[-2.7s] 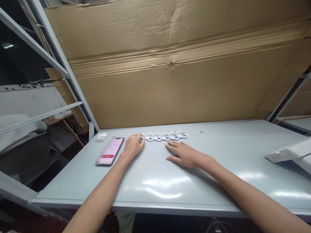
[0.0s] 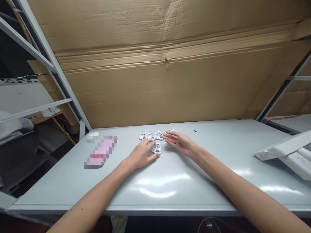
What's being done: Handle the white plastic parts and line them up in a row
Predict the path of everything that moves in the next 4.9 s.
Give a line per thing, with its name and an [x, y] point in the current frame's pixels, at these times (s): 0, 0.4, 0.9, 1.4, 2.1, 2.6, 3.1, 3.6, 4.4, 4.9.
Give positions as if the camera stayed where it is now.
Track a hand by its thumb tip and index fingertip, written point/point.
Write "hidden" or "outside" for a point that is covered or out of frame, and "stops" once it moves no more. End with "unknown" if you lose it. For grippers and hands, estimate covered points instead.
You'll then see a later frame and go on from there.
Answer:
white plastic part: [156, 148] [156, 148] [140, 138] [136, 136] stops
white plastic part: [143, 136] [143, 136] [143, 136] [143, 136] [144, 136] [145, 146] [148, 147] [156, 151] stops
left hand: [159, 154]/[159, 144] [159, 154]/[159, 143] [144, 141]/[145, 132] [137, 139]/[136, 132] [142, 140]/[144, 133] [149, 145]/[150, 147] [152, 152]/[149, 146] [158, 157]/[158, 150] stops
right hand: [168, 131]/[167, 132] [170, 132]/[166, 132] [184, 131]/[181, 126] [188, 133]/[184, 129] [159, 154]/[155, 152] [159, 154]/[155, 151] [159, 152]/[154, 146] [160, 150]/[157, 152] [166, 131]/[166, 131] [164, 139]/[163, 133]

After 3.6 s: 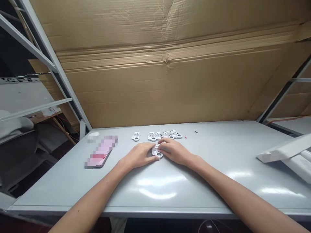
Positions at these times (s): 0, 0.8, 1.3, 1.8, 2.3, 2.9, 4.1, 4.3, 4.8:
white plastic part: [157, 151] [157, 151] [157, 152] [157, 152] [157, 152] [143, 138] stops
left hand: [159, 157]/[159, 151] [158, 157]/[157, 151] [158, 157]/[157, 151] [159, 157]/[157, 152] [162, 159]/[162, 147] [146, 141]/[147, 134] [146, 141]/[143, 133] [148, 142]/[146, 134] [156, 151]/[158, 153]
right hand: [161, 150]/[158, 153] [167, 132]/[167, 132] [165, 140]/[164, 134] [171, 136]/[167, 132] [183, 128]/[180, 124] [183, 131]/[179, 129] [158, 155]/[154, 155] [158, 156]/[155, 155] [163, 146]/[158, 142]

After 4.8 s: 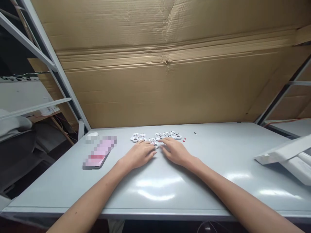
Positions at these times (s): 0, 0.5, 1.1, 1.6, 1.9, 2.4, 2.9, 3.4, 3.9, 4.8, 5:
white plastic part: [153, 142] [156, 148] [158, 150] [159, 152] [159, 152] [159, 152] [159, 152] [159, 152] [160, 152] [152, 146] [152, 143]
small red pin: hidden hidden hidden hidden hidden hidden hidden hidden [179, 128] [183, 136] [183, 138]
left hand: [156, 152]/[157, 154] [156, 152]/[155, 148] [159, 156]/[158, 152] [158, 155]/[158, 152] [157, 155]/[158, 149] [157, 155]/[158, 150] [157, 155]/[158, 149] [157, 155]/[159, 150] [156, 155]/[158, 147] [155, 155]/[156, 155] [155, 156]/[156, 151]
right hand: [162, 147]/[157, 143] [162, 148]/[159, 150] [161, 148]/[160, 152] [162, 140]/[160, 143] [166, 131]/[165, 129] [166, 139]/[164, 135] [166, 134]/[165, 135] [167, 135]/[163, 136] [179, 128]/[177, 129] [166, 147]/[163, 150] [162, 151]/[159, 153]

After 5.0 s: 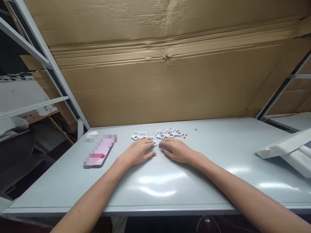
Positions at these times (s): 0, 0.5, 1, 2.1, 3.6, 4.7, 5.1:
white plastic part: [160, 134] [160, 134] [159, 134] [158, 146] [157, 149] stops
left hand: [156, 153]/[156, 148] [154, 149]/[154, 139] [151, 144]/[149, 134] [158, 152]/[156, 140] [161, 154]/[159, 147] stops
right hand: [162, 148]/[160, 150] [161, 150]/[159, 152] [161, 147]/[157, 139] [162, 145]/[160, 148] [169, 135]/[166, 131] [166, 139]/[164, 131] [167, 142]/[163, 131]

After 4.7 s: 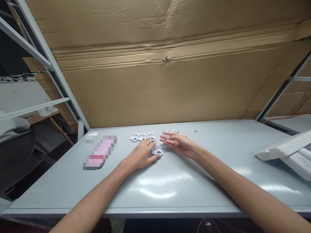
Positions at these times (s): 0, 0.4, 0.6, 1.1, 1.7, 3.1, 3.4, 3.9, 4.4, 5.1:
white plastic part: [157, 150] [157, 150] [157, 150] [156, 150] [157, 150] [160, 145] [159, 138] stops
left hand: [161, 155]/[159, 148] [161, 156]/[158, 148] [161, 156]/[159, 148] [160, 156]/[159, 147] [160, 155]/[158, 146] [155, 151]/[154, 141] [154, 151]/[153, 142] [147, 144]/[142, 139] [150, 147]/[143, 138] [155, 151]/[153, 141]
right hand: [166, 140]/[164, 133] [167, 143]/[163, 133] [166, 142]/[163, 132] [164, 139]/[164, 132] [180, 135]/[176, 133] [163, 149]/[161, 152] [162, 146]/[157, 143] [157, 153]/[157, 147] [160, 148]/[156, 141] [169, 143]/[163, 137]

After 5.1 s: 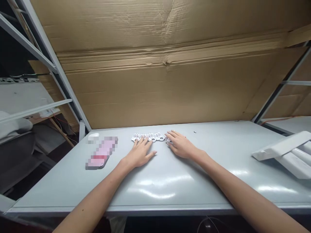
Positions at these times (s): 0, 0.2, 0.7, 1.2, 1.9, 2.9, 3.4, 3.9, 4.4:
white plastic part: [169, 138] [169, 139] [158, 149] stops
left hand: [156, 152]/[154, 142] [156, 152]/[153, 144] [156, 154]/[155, 143] [158, 155]/[158, 145] [159, 155]/[158, 147] [159, 155]/[157, 148] stops
right hand: [169, 143]/[164, 138] [172, 143]/[165, 139] [159, 156]/[152, 145] [162, 150]/[158, 151] [162, 148]/[159, 152] [172, 138]/[169, 132] [172, 132]/[165, 133] [167, 134]/[167, 134] [168, 133]/[165, 134]

